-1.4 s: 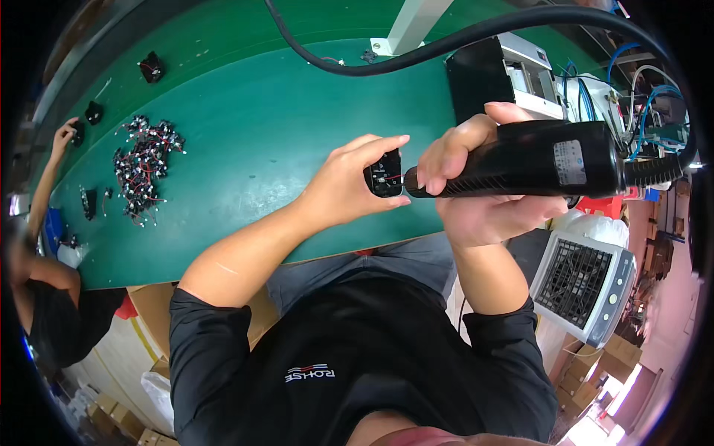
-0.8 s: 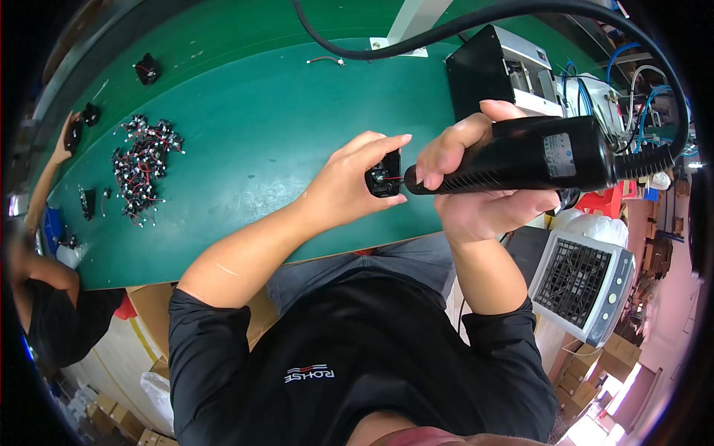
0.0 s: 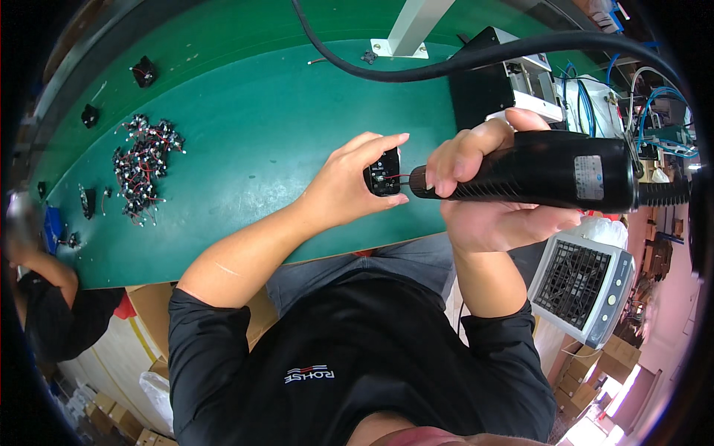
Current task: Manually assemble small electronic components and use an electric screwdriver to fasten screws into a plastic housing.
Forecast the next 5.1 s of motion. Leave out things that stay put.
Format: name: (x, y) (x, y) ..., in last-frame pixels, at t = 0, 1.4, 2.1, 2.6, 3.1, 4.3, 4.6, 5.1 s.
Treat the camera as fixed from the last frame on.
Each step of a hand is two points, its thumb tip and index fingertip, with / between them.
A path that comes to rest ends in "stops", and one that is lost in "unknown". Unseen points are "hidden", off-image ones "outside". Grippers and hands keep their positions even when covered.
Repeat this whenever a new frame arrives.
black electric screwdriver: (527, 172) (570, 120) (190, 92) (170, 95) (211, 93) (301, 77) (431, 92) (467, 133)
black plastic housing: (383, 172) (361, 141) (182, 52) stops
black plastic housing: hidden hidden hidden hidden hidden (192, 329) (299, 159) (354, 125)
small wired circuit board: hidden hidden hidden hidden hidden (274, 119) (368, 129) (416, 149)
left hand: (400, 198)/(409, 136) (391, 171)/(374, 98) (284, 307)/(294, 270) (230, 314)/(223, 312) (216, 276)/(200, 273) (191, 337)/(173, 299) (344, 174)/(329, 146) (386, 163)/(372, 97)
right hand: (585, 246)/(516, 98) (641, 196)/(560, 34) (206, 123)/(196, 87) (181, 129)/(178, 92) (215, 127)/(202, 91) (279, 115)/(283, 77) (381, 124)/(387, 73) (421, 149)/(440, 117)

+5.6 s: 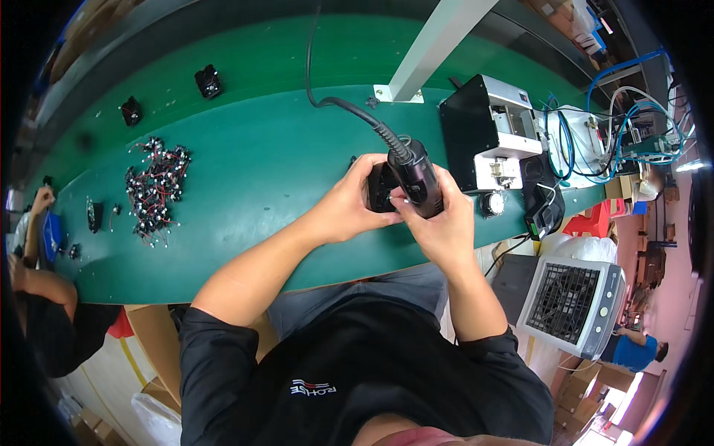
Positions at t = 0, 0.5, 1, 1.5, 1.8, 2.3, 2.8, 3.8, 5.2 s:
black electric screwdriver: (416, 178) (413, 180) (407, 180) (564, 185) (595, 183) (576, 155) (526, 204) (499, 201) (561, 192)
black plastic housing: (382, 187) (389, 197) (382, 204) (405, 193) (404, 212) (405, 214) (402, 217) hidden (401, 217)
small wired circuit board: hidden hidden hidden (395, 198) (387, 215) (388, 218) (393, 222) hidden (390, 222)
left hand: (398, 218)/(395, 161) (410, 218)/(401, 168) (405, 229)/(397, 172) (407, 234)/(405, 158) (395, 243)/(404, 188) (395, 247)/(402, 188) (402, 250)/(401, 194) unknown
right hand: (395, 200)/(412, 166) (400, 196)/(415, 165) (401, 202)/(406, 174) (607, 192)/(565, 146) (627, 212)/(606, 150) (603, 182)/(561, 119) (568, 258)/(511, 143) (532, 260)/(463, 155) (544, 167)/(559, 141)

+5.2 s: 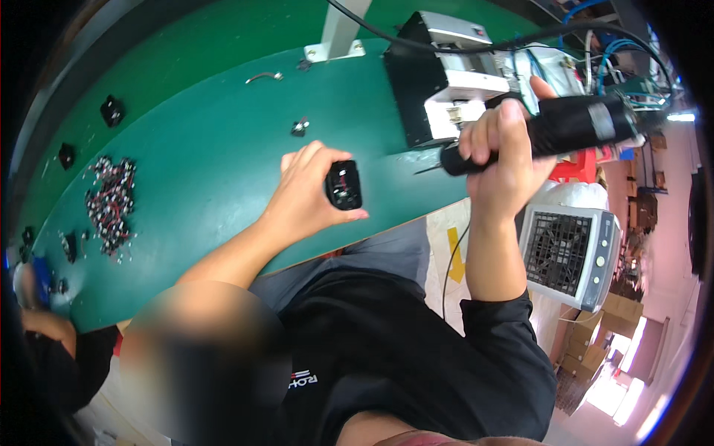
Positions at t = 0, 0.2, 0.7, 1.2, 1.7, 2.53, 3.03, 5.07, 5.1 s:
black electric screwdriver: (535, 134) (493, 153) (468, 155) (444, 120) (322, 90) (379, 130) (409, 194) (316, 186) (316, 186)
black plastic housing: (344, 185) (342, 184) (339, 187) (340, 188) (178, 67) (131, 95) stops
small wired circuit board: (299, 128) (299, 128) (299, 128) (299, 128) (299, 128) (336, 175) (368, 234) (284, 221) (285, 221)
left hand: (357, 218)/(347, 161) (362, 215)/(351, 158) (364, 216)/(353, 159) (358, 216)/(352, 159) (205, 70)/(163, 57) (206, 316)/(195, 313) (176, 273)/(176, 269) (311, 234)/(271, 208) (311, 233)/(272, 208)
right hand: (509, 105)/(526, 74) (427, 135)/(460, 85) (391, 149)/(425, 114) (367, 135)/(388, 89) (326, 123)/(332, 90) (347, 162)/(352, 112) (383, 237)/(405, 195) (298, 221)/(303, 187) (299, 220)/(304, 186)

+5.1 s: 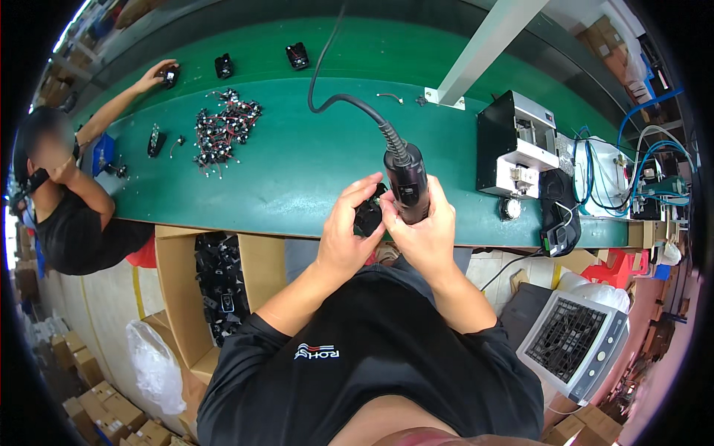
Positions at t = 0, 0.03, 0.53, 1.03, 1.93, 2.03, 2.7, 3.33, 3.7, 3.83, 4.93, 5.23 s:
black electric screwdriver: (408, 184) (409, 184) (415, 190) (596, 185) (516, 201) (501, 196) (475, 195) (586, 182) (588, 172) (581, 170) (485, 187) (484, 194)
black plastic housing: (369, 212) (370, 212) (378, 205) (377, 175) (410, 209) stops
small wired circuit board: (378, 197) (379, 197) (386, 200) (376, 180) (408, 214) stops
left hand: (386, 220)/(373, 185) (386, 220)/(374, 185) (382, 211)/(377, 180) (369, 180)/(369, 150) (418, 238)/(413, 190) (417, 238)/(411, 191) (414, 237)/(411, 194) (415, 234)/(408, 187) (412, 232)/(405, 186) (413, 233)/(405, 186) (417, 235)/(410, 189) (418, 234)/(410, 190)
right hand: (386, 203)/(400, 181) (387, 202)/(400, 180) (393, 217)/(416, 188) (621, 206)/(601, 154) (555, 245)/(498, 156) (534, 236)/(472, 156) (491, 232)/(440, 167) (605, 208)/(583, 149) (606, 196)/(580, 141) (601, 192)/(575, 140) (513, 212)/(461, 154) (504, 230)/(454, 167)

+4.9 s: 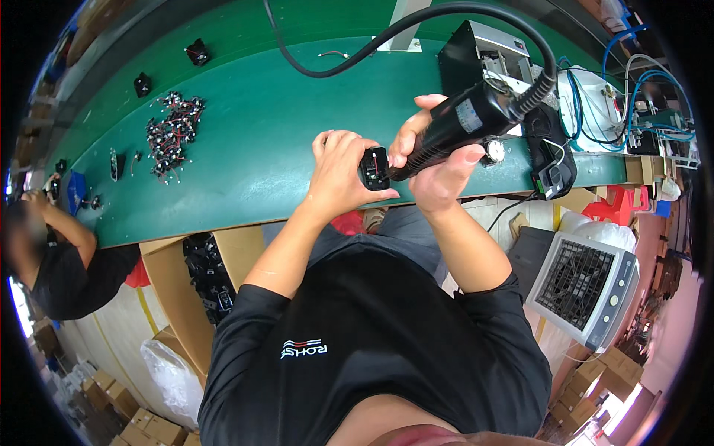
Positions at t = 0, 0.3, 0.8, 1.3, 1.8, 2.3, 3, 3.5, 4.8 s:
black electric screwdriver: (452, 130) (452, 140) (522, 121) (488, 141) (473, 141) (486, 164) (344, 136) (332, 125) (328, 129)
black plastic housing: (375, 168) (374, 167) (365, 146) (331, 84) (327, 74) (261, 29) stops
small wired circuit board: (375, 174) (374, 172) (365, 152) hidden hidden hidden hidden hidden hidden
left hand: (392, 196)/(375, 147) (393, 194)/(374, 148) (385, 179)/(365, 121) (292, 46)/(346, 87) (321, 50)/(336, 76) (287, 58)/(281, 53) (355, 165)/(357, 136) (338, 149)/(342, 128) (335, 144)/(339, 126)
right hand: (489, 157)/(419, 98) (481, 180)/(412, 114) (570, 149)/(500, 71) (527, 130)/(472, 106) (504, 130)/(453, 115) (470, 159)/(468, 141) (604, 250)/(618, 260) (618, 254)/(630, 261) (618, 249)/(624, 256)

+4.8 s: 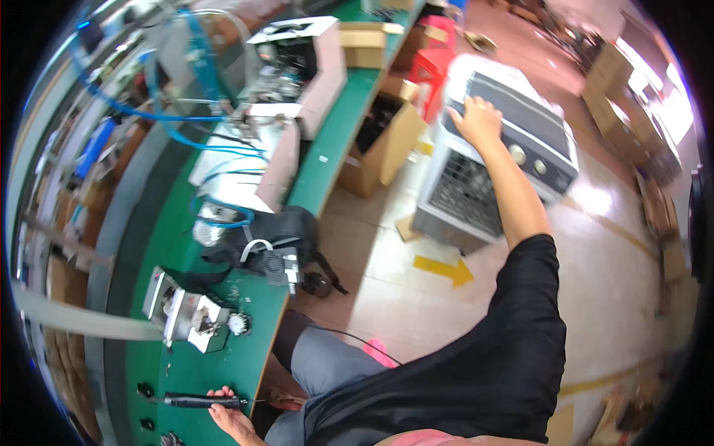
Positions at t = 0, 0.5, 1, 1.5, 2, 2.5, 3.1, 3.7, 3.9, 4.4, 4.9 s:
black electric screwdriver: (203, 401) (207, 397) (206, 394) (208, 395) (214, 396) (217, 400) stops
white power cord with plug: hidden (468, 88) (425, 126) (420, 142) (371, 47) (402, 57) (393, 56) (396, 60) (396, 59) (474, 119) (480, 117)
left hand: (211, 406)/(208, 391) (215, 399)/(216, 389) (218, 398)/(218, 387) (217, 400)/(219, 388) (228, 397)/(223, 385) (230, 403)/(224, 393) (227, 405)/(222, 394) (228, 404)/(222, 394) (230, 404)/(224, 393) (236, 405)/(231, 393) (235, 406)/(230, 393)
right hand: (451, 114)/(464, 101) (445, 97)/(448, 91) (396, 171)/(399, 170) (398, 233)/(396, 224) (286, 2)/outside (157, 5)/outside (137, 7)/(153, 4) (138, 12)/(149, 9) (136, 11)/(154, 5) (137, 10)/(154, 5) outside

